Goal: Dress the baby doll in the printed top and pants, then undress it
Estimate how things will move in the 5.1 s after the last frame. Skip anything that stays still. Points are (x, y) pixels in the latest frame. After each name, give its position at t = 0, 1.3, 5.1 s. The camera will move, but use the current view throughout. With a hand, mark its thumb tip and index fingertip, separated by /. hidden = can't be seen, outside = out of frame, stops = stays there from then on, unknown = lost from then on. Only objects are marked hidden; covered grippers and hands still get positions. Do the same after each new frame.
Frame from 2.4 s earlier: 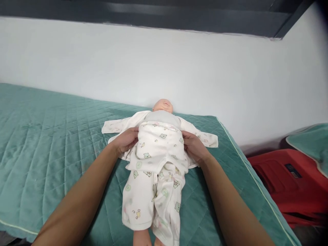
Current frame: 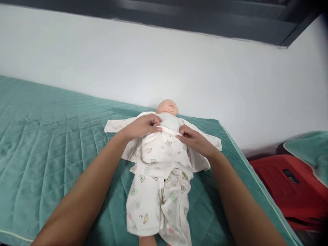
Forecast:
left hand: (163, 129)/(158, 130) (146, 127)/(146, 127) unknown
right hand: (177, 135)/(183, 139) (186, 136)/(186, 135) (178, 139)/(174, 133)

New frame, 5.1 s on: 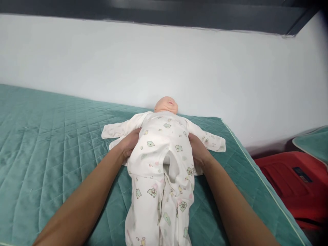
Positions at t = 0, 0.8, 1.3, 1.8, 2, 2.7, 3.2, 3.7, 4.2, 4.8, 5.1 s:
white printed baby pants: (161, 174) (160, 174) (160, 170) (160, 172) (161, 171) (161, 172) (159, 173) (162, 180) (162, 175) (164, 189) (162, 182)
right hand: (177, 141)/(173, 134) (182, 136)/(179, 139) (183, 135)/(180, 132) (172, 120)/(175, 121) (172, 123)/(176, 127) (177, 120)/(176, 118) outside/(158, 236) outside outside/(189, 238) outside outside

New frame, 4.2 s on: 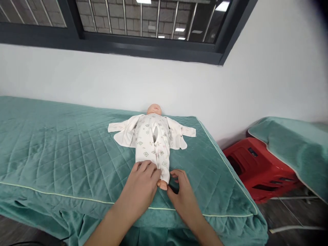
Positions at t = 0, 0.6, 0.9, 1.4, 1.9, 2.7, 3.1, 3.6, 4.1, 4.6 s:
white printed baby pants: (153, 146) (154, 148) (153, 149) (153, 149) (154, 151) (157, 150) (158, 168) stops
left hand: (157, 177)/(161, 175) (157, 182)/(161, 180) (147, 188)/(152, 177) (138, 182)/(140, 180) (142, 149)/(148, 146) (139, 150)/(145, 150) (132, 147)/(136, 143) (121, 133)/(120, 135) (159, 139)/(160, 137) (155, 113)/(158, 112)
right hand: (167, 182)/(169, 173) (177, 186)/(173, 185) (175, 191)/(169, 188) (176, 166)/(171, 160) (169, 146)/(165, 148) (176, 155)/(169, 157) (175, 154)/(170, 154) (183, 141)/(188, 145) (163, 142)/(167, 143) (162, 109)/(162, 115)

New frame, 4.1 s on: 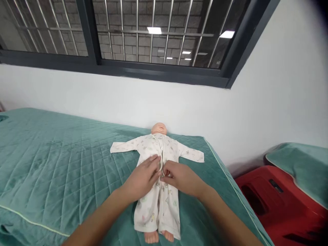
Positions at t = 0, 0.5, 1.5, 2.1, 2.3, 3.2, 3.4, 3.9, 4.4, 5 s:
white printed baby top: (158, 151) (158, 155) (158, 157) (158, 158) (158, 158) (158, 158) (158, 158) (157, 158) (156, 156) (157, 155)
left hand: (159, 169)/(162, 166) (157, 136)/(161, 135) (158, 134)/(158, 134) (157, 136)/(157, 134) (157, 136)/(158, 134) (156, 136)/(161, 136) (157, 136)/(161, 136) (154, 134)/(158, 133) (156, 142)/(158, 143) (160, 142)/(161, 143)
right hand: (164, 173)/(169, 175) (165, 131)/(166, 138) (161, 133)/(160, 135) (158, 137)/(159, 137) (157, 138)/(159, 137) (163, 133)/(162, 138) (163, 134)/(162, 140) (161, 136)/(159, 137) (159, 147)/(162, 145) (163, 145)/(162, 144)

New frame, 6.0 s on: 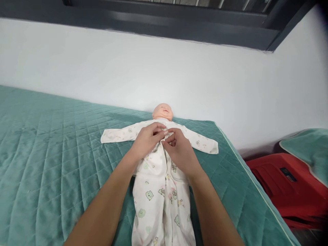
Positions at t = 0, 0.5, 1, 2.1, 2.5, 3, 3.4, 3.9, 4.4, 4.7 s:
left hand: (167, 132)/(168, 130) (162, 137)/(167, 129) (162, 137)/(164, 128) (167, 150)/(165, 149) (168, 147)/(164, 150) (167, 146)/(164, 149) (166, 149)/(165, 151) (161, 152)/(165, 150) (164, 151)/(162, 145) (164, 149)/(169, 144)
right hand: (164, 141)/(165, 132) (164, 142)/(162, 129) (164, 143)/(162, 130) (172, 149)/(180, 155) (172, 140)/(177, 151) (170, 140)/(171, 153) (172, 138)/(171, 146) (171, 138)/(170, 146) (176, 135)/(175, 142) (182, 132)/(180, 133)

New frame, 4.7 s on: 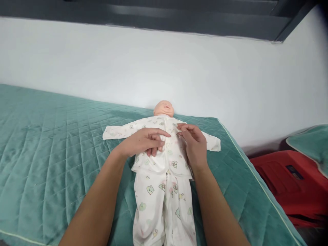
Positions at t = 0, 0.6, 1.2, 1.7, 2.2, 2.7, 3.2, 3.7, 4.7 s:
white printed baby top: (164, 143) (164, 143) (164, 143) (164, 143) (164, 143) (164, 143) (164, 143) (162, 148) (163, 155)
left hand: (165, 144)/(170, 140) (161, 123)/(163, 126) (165, 126)/(165, 116) (165, 126)/(167, 118) (139, 130)/(140, 121) (110, 139)/(111, 130) (129, 166)/(131, 156) (130, 180)/(133, 177) (134, 238)/(139, 227)
right hand: (183, 128)/(181, 129) (168, 140)/(169, 123) (167, 128)/(166, 120) (166, 128)/(164, 120) (186, 133)/(188, 125) (211, 153)/(218, 144) (197, 194)/(206, 170) (189, 177)/(186, 176) outside/(153, 244)

